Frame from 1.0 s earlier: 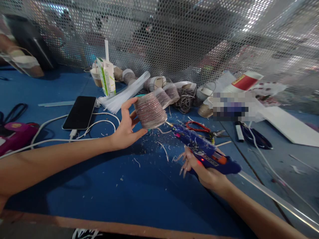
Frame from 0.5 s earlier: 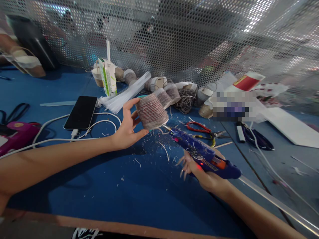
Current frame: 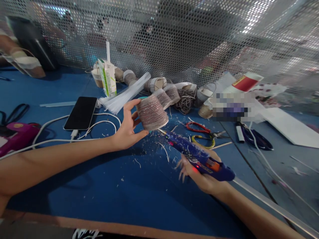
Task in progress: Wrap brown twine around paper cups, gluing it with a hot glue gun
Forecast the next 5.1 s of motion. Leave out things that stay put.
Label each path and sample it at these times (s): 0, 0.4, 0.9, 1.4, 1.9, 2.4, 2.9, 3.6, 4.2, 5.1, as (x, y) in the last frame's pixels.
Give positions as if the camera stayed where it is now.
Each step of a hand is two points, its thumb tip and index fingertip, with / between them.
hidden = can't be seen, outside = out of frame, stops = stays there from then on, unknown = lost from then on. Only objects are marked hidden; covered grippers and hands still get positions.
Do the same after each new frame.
blue hot glue gun: (203, 154) (203, 153) (204, 149) (200, 155) (203, 153) (205, 147) (207, 148) (192, 141) (184, 138) (183, 138)
left hand: (148, 129)/(140, 103) (148, 130)/(139, 103) (149, 130)/(139, 103) (149, 129)/(139, 102) (149, 129)/(139, 102) (149, 130)/(138, 103) (149, 130)/(138, 103) (149, 128)/(139, 101) (152, 134)/(150, 106) (144, 113)/(142, 108)

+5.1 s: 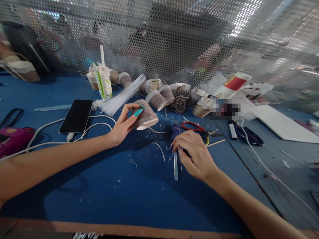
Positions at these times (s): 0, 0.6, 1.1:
twine-wrapped paper cup: (145, 116) (149, 117) (151, 121)
left hand: (138, 114)/(137, 109) (141, 119)/(143, 110) (140, 123)/(144, 111)
right hand: (179, 148)/(175, 153) (173, 159)/(171, 151) (163, 152)/(166, 136)

